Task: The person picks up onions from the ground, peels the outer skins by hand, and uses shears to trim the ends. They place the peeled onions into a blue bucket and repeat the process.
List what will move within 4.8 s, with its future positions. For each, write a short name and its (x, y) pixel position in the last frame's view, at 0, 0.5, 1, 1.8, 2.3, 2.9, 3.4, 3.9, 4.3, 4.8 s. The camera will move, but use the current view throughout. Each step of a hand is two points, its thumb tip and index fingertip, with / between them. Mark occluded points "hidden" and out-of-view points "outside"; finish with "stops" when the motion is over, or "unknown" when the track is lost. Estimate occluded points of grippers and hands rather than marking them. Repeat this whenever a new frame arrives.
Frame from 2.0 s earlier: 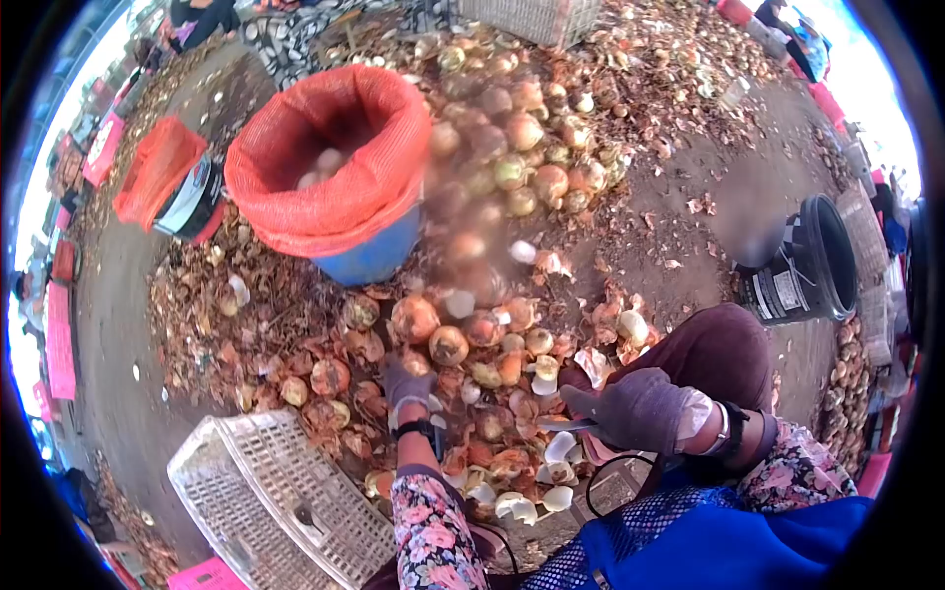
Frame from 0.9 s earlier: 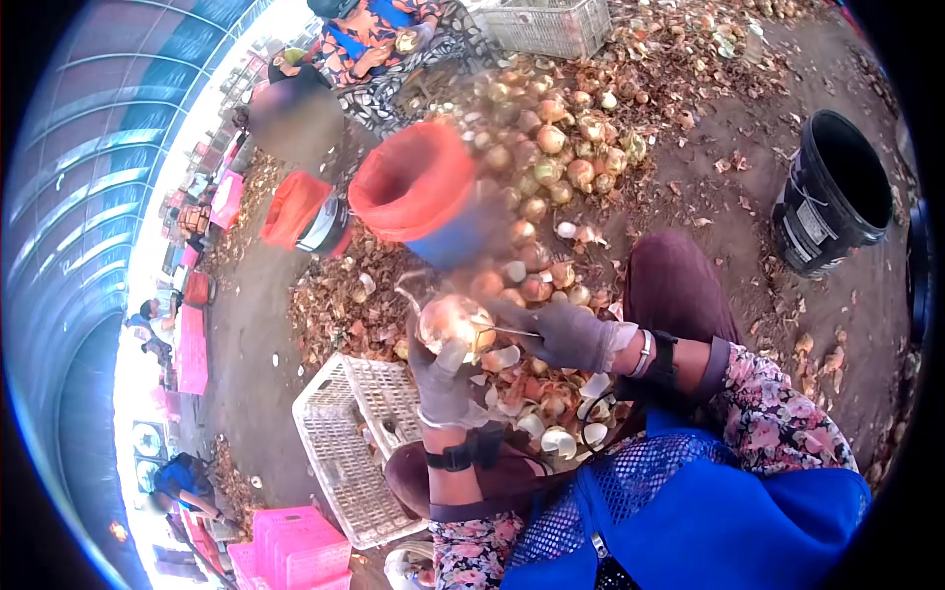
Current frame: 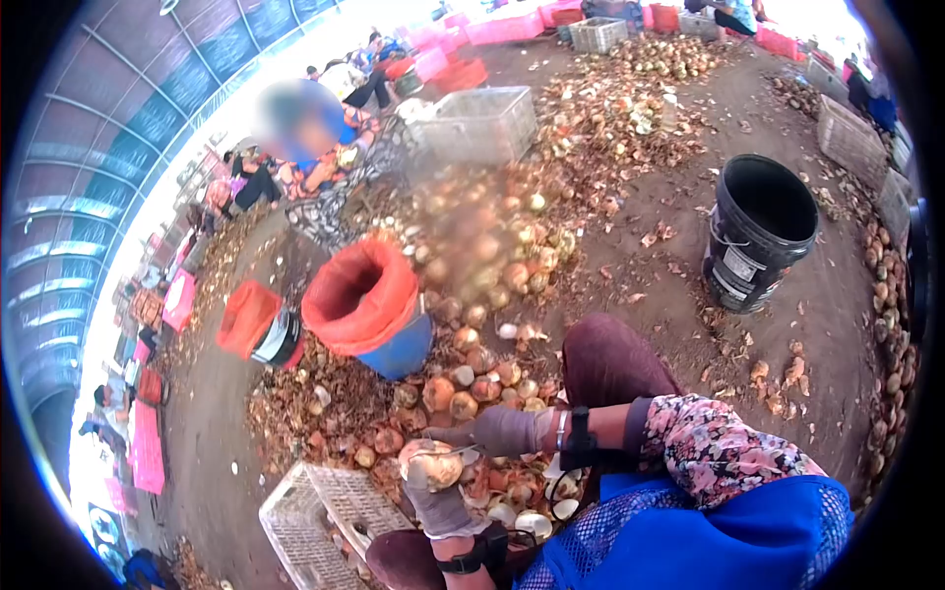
small metal knife: (450, 450) (460, 440) (459, 436) (470, 399) (445, 413) (460, 443) (476, 446) (455, 434) (470, 431) (483, 353)
yellow onion: (434, 466) (444, 467) (435, 477) (450, 449) (417, 462) (419, 454) (441, 461) (442, 473) (442, 472) (476, 453)
left hand: (417, 466)/(415, 447) (412, 466)/(434, 447) (419, 464)/(433, 444) (450, 451)/(436, 427) (419, 467)/(424, 438) (447, 451)/(408, 439) (474, 456)/(413, 447) (416, 488)/(440, 445) (412, 490)/(432, 444) (489, 464)/(458, 438)
right hand: (479, 446)/(479, 444) (465, 444)/(440, 435) (477, 463)/(471, 464) (449, 427)/(449, 425) (467, 445)/(443, 421) (466, 450)/(444, 419) (477, 459)/(458, 449) (464, 460)/(468, 463) (472, 455)/(444, 432) (472, 408)/(463, 399)

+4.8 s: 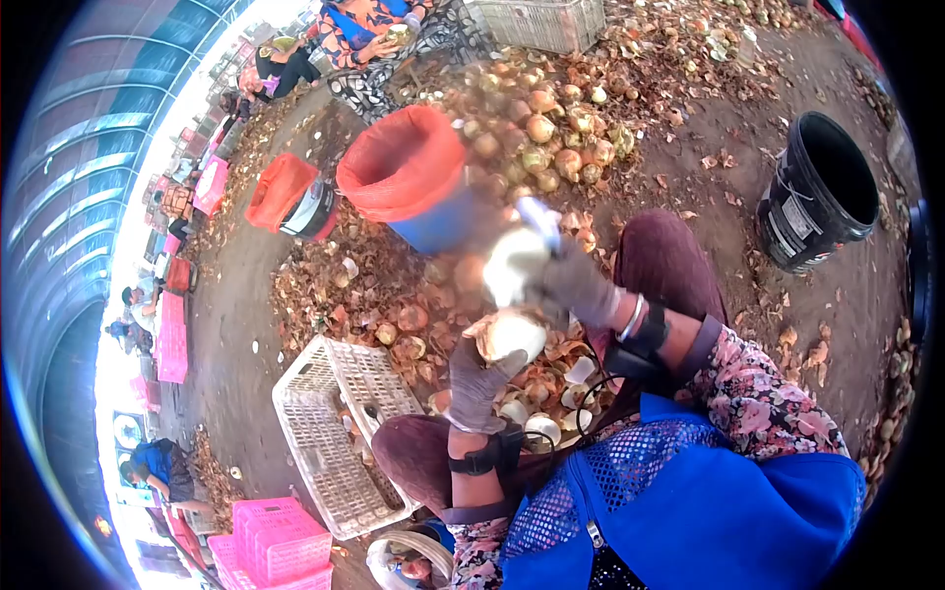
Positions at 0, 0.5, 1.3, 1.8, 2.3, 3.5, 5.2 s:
small metal knife: (539, 221) (490, 315) (506, 286) (494, 344) (511, 261) (520, 267) hidden
yellow onion: (511, 338) (473, 330) (476, 329) (477, 338) (476, 336) (469, 330) (379, 174)
left hand: (523, 354)/(493, 319) (497, 336)/(462, 317) (496, 338)/(451, 315) (506, 342)/(466, 319) (506, 340)/(462, 314) (495, 337)/(452, 316) (387, 380)/(389, 359)
right hand: (518, 284)/(509, 272) (512, 323)/(484, 281) (519, 325)/(496, 314) (501, 345)/(477, 303) (510, 299)/(497, 291) (515, 298)/(503, 258) (520, 241)/(526, 236)

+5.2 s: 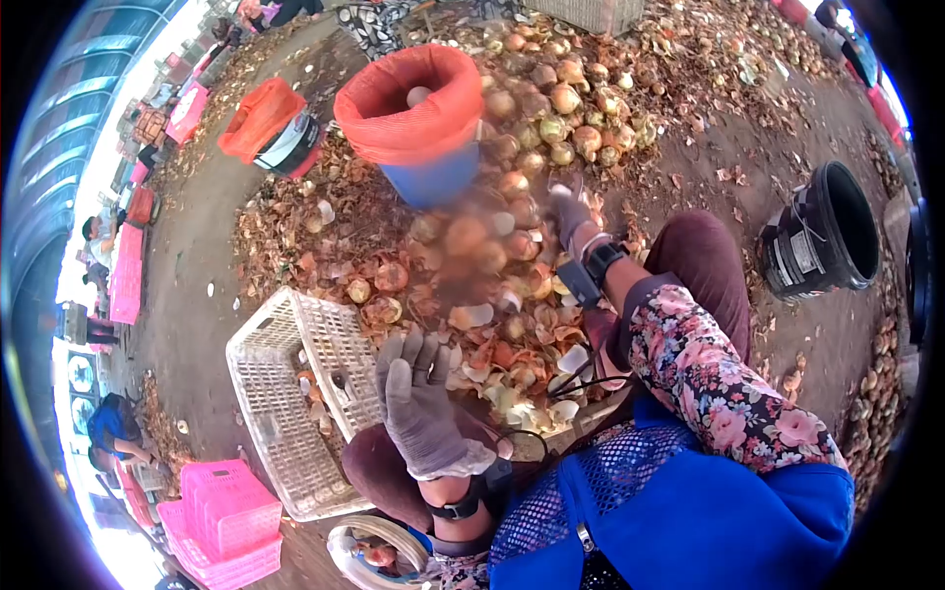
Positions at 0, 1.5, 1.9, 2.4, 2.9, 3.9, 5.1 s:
small metal knife: hidden hidden hidden (499, 335) (493, 338) hidden (517, 229)
yellow onion: hidden (414, 291) (447, 341) (444, 344) (455, 352) (472, 341) (485, 343)
left hand: (392, 368)/(393, 338) (451, 325)/(397, 300) (500, 361)/(405, 321) (448, 358)/(426, 317) (483, 351)/(427, 329) (470, 350)/(457, 317) (477, 358)/(467, 309)
right hand: (537, 212)/(542, 208) (424, 273)/(423, 310) (457, 343)/(420, 310) (498, 350)/(469, 300) (512, 343)/(477, 317) (515, 301)/(468, 285) (524, 236)/(522, 260)

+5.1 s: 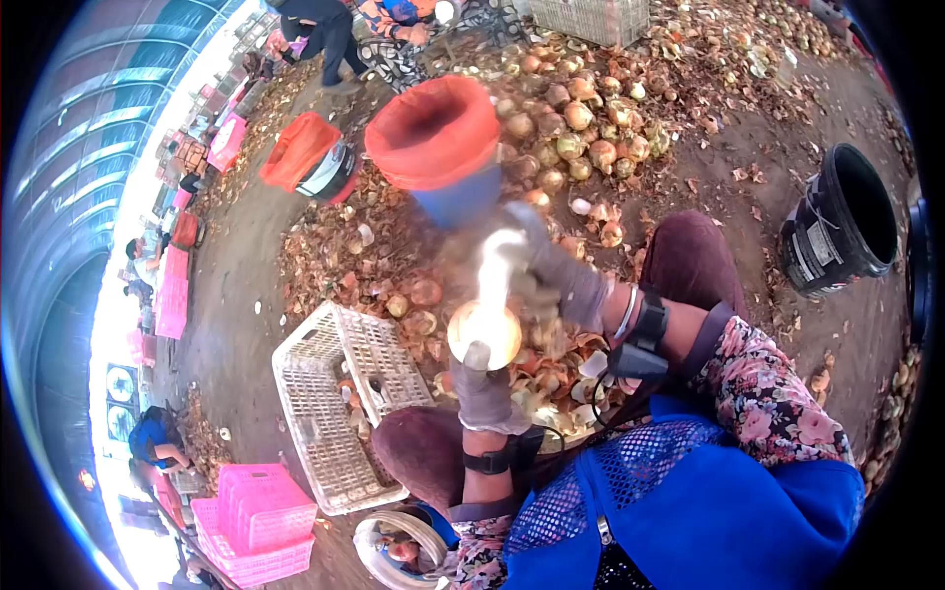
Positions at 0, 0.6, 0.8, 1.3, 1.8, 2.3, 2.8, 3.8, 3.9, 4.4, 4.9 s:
small metal knife: (506, 239) (505, 293) (507, 313) (502, 326) (509, 320) (518, 311) (539, 353) (514, 347) (518, 340) (519, 324) (521, 305)
yellow onion: (484, 335) (468, 316) (462, 328) (473, 338) (484, 341) (490, 356) (533, 348) (500, 333) (502, 333) (518, 332) (497, 330)
left hand: (472, 344)/(473, 309) (484, 337)/(446, 302) (499, 333)/(448, 308) (514, 335)/(446, 314) (465, 352)/(497, 320) (464, 362)/(503, 321) (538, 353)/(524, 317) (530, 343)/(483, 317) (531, 344)/(486, 317) (526, 353)/(498, 312) (516, 340)/(474, 307)
right hand: (512, 244)/(513, 265) (499, 321)/(477, 293) (510, 327)/(481, 292) (508, 338)/(476, 306) (499, 327)/(474, 312) (529, 351)/(492, 313) (526, 348)/(504, 328) (534, 333)/(492, 294) (533, 329)/(495, 296) (520, 313)/(505, 298) (515, 321)/(503, 300)

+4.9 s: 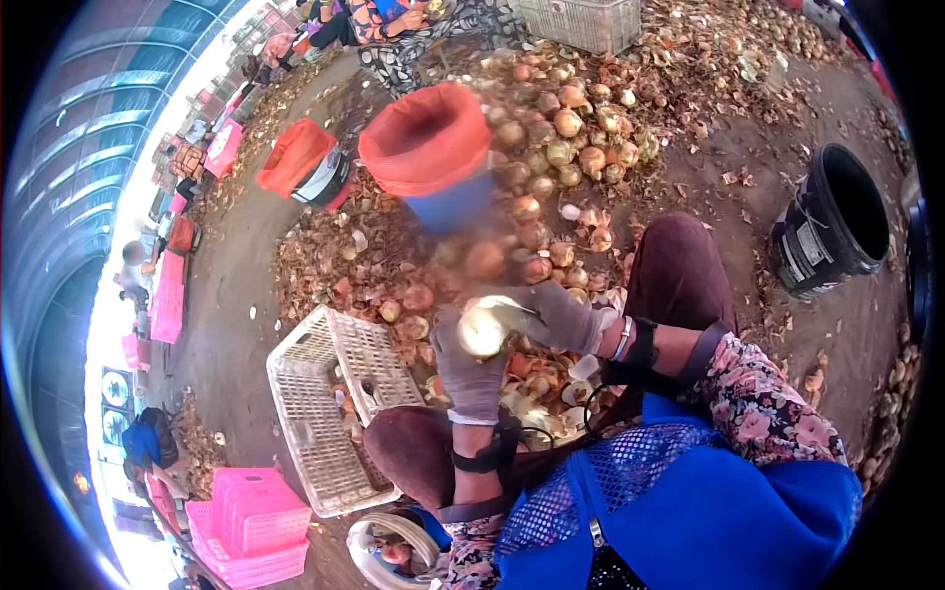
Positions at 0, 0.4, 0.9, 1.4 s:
small metal knife: (505, 304) (531, 258) (501, 321) (523, 273)
left hand: (502, 339)/(460, 306) (509, 339)/(460, 310) (508, 347)/(479, 314) (510, 341)/(472, 308)
right hand: (499, 319)/(488, 299) (520, 277)/(519, 250) (517, 321)/(483, 297) (522, 316)/(510, 319)

